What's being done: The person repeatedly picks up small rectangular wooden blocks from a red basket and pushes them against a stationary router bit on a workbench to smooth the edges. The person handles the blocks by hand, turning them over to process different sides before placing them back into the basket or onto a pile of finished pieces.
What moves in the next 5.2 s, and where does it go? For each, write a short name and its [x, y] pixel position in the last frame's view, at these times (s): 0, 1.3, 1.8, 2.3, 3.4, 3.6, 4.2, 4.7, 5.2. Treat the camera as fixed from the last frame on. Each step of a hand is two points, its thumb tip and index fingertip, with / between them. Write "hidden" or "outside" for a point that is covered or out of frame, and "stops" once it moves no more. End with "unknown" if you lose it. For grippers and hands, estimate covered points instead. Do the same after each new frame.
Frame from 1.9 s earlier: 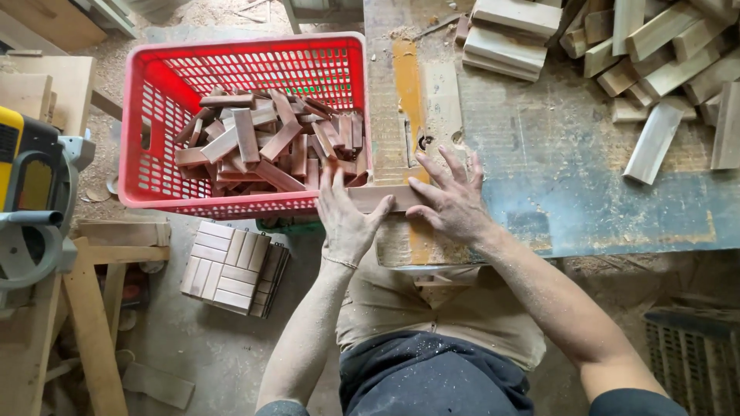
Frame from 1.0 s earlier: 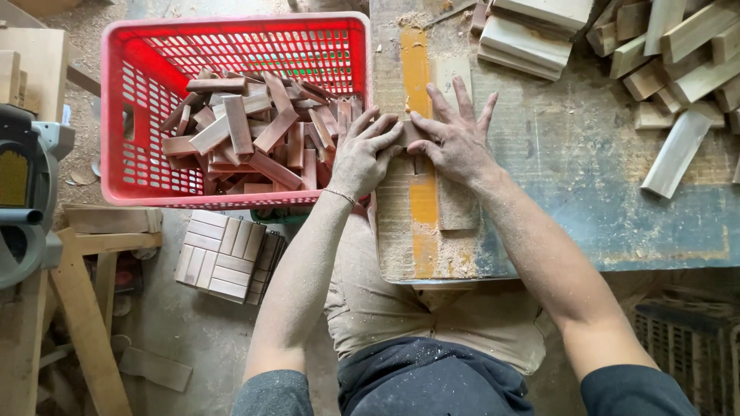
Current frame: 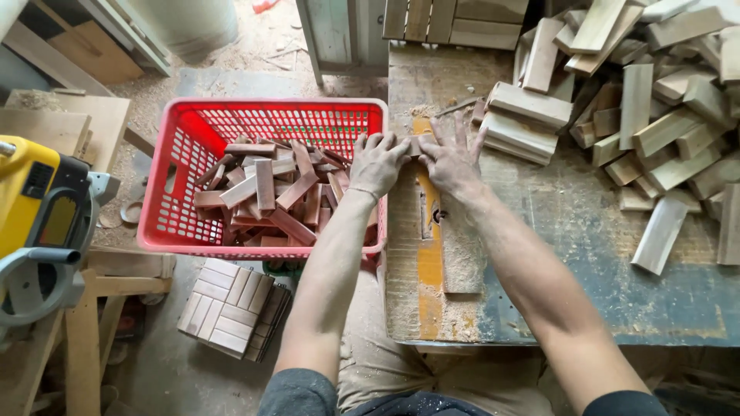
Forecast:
tan wooden block: [521, 133] [521, 133] [520, 135] [528, 138] [416, 258] [422, 241] [421, 218] [421, 213] [422, 211]
left hand: [410, 159]/[410, 141] [375, 173]/[359, 158] [501, 157]/[483, 113] [484, 167]/[481, 122] [412, 265]/[404, 233] [415, 250]/[414, 227] [414, 229]/[412, 207] [415, 225]/[413, 203] [415, 223]/[413, 200]
right hand: [420, 159]/[417, 142] [530, 197]/[536, 176] [516, 169]/[548, 146] [529, 178]/[559, 150] [418, 275]/[427, 240] [418, 255]/[429, 226] [419, 233]/[426, 205] [421, 228]/[428, 199] [420, 224]/[427, 196]

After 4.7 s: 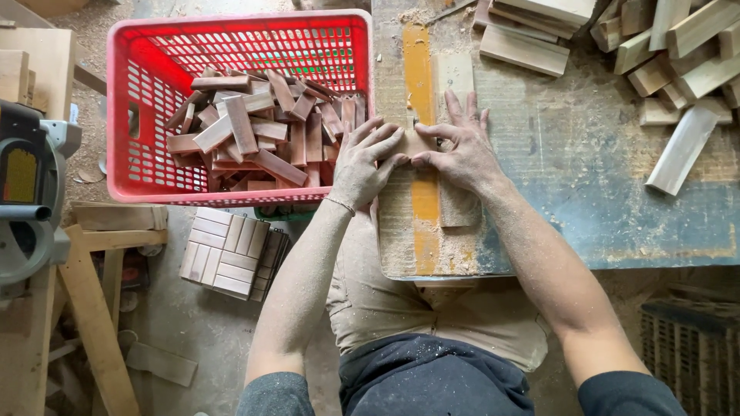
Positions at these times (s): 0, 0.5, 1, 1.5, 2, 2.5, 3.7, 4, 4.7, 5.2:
tan wooden block: [410, 142] [412, 140] [412, 130] [409, 103] [412, 63] [397, 162] [409, 115] [389, 59] [273, 104] [294, 135]
left hand: [405, 157]/[402, 132] [405, 155]/[402, 129] [404, 146]/[401, 120] [406, 120]/[403, 92] [405, 78]/[400, 53] [398, 153]/[372, 140] [405, 128]/[407, 104] [375, 59]/[384, 61] [263, 102]/[240, 112] [492, 77]/[475, 31]
right hand: [411, 159]/[418, 126] [411, 155]/[418, 122] [411, 150]/[418, 114] [408, 120]/[415, 83] [405, 80]/[413, 41] [408, 198]/[418, 142] [408, 129]/[407, 93] [432, 73]/[441, 34] [493, 86]/[505, 50] [535, 97]/[578, 57]

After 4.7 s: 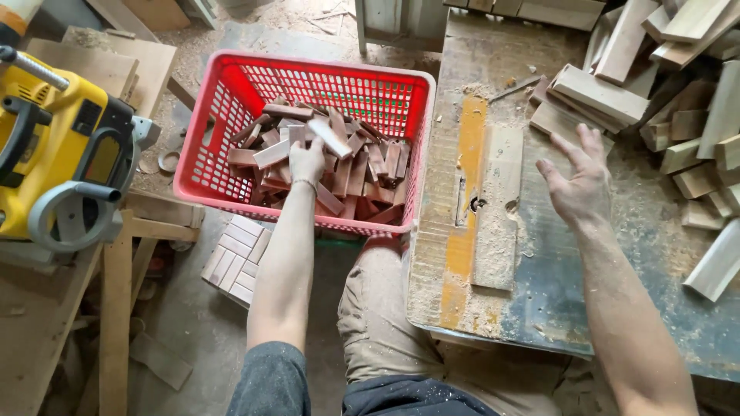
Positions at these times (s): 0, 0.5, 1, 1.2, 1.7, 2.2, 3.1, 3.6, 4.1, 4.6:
tan wooden block: [330, 138] [340, 167] stops
pale wooden block: [563, 126] [563, 126] [554, 158] [499, 183] [433, 244] [445, 240] [451, 196] [456, 181] [465, 133] [444, 157]
left hand: [323, 135]/[300, 139] [538, 152]/[527, 110] [512, 155]/[516, 129] [458, 164]/[458, 156] [401, 253]/[402, 241] [433, 250]/[443, 232] [441, 208]/[448, 190] [446, 189]/[453, 174] [451, 141]/[459, 124] [447, 154]/[432, 135]
right hand: [538, 162]/[554, 133] [576, 177]/[622, 149] [586, 180]/[609, 161] [547, 188]/[546, 184] [469, 265]/[470, 249] [445, 255]/[457, 227] [451, 213]/[461, 184] [456, 194]/[462, 167] [463, 142]/[470, 115] [459, 204]/[484, 156]

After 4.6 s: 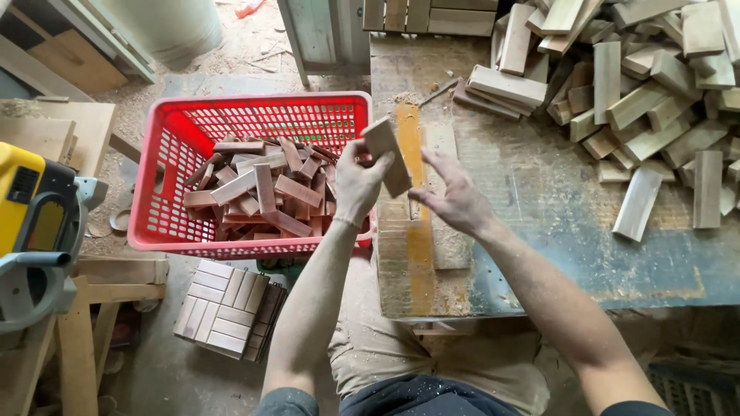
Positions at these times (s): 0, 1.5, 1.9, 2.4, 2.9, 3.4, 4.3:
pale wooden block: [387, 157] [406, 188] [401, 158] [398, 171] [277, 141] [241, 192] [241, 192]
pale wooden block: [506, 87] [506, 87] [506, 87] [506, 87] [506, 87] [506, 87] [397, 221]
left hand: [390, 154]/[374, 141] [399, 197]/[398, 179] [396, 166]/[395, 149] [358, 141]/[391, 162] [264, 147]/[264, 162] [452, 112]/[435, 87] [366, 200]/[359, 197]
right hand: [408, 196]/[422, 150] [403, 196]/[406, 171] [403, 164]/[404, 141] [435, 155]/[430, 130] [438, 143]/[435, 125] [514, 125]/[545, 98] [430, 220]/[431, 211]

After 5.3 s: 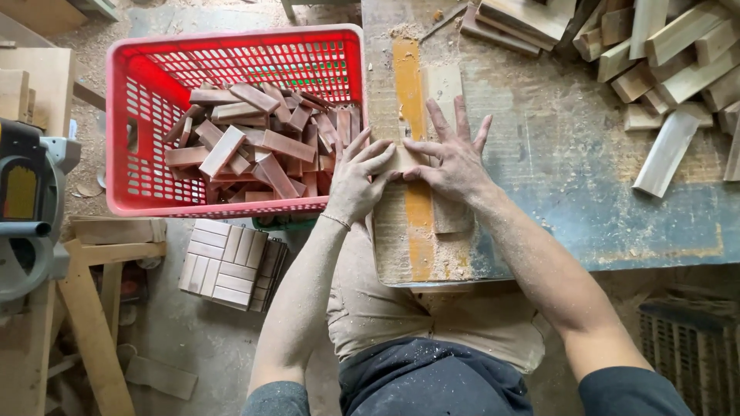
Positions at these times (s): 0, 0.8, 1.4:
pale wooden block: [401, 159] [400, 130] [400, 70]
left hand: [397, 173]/[393, 147] [392, 143]/[395, 119] [394, 92]/[387, 56]
right hand: [403, 172]/[407, 144] [405, 144]/[403, 118] [412, 81]/[416, 38]

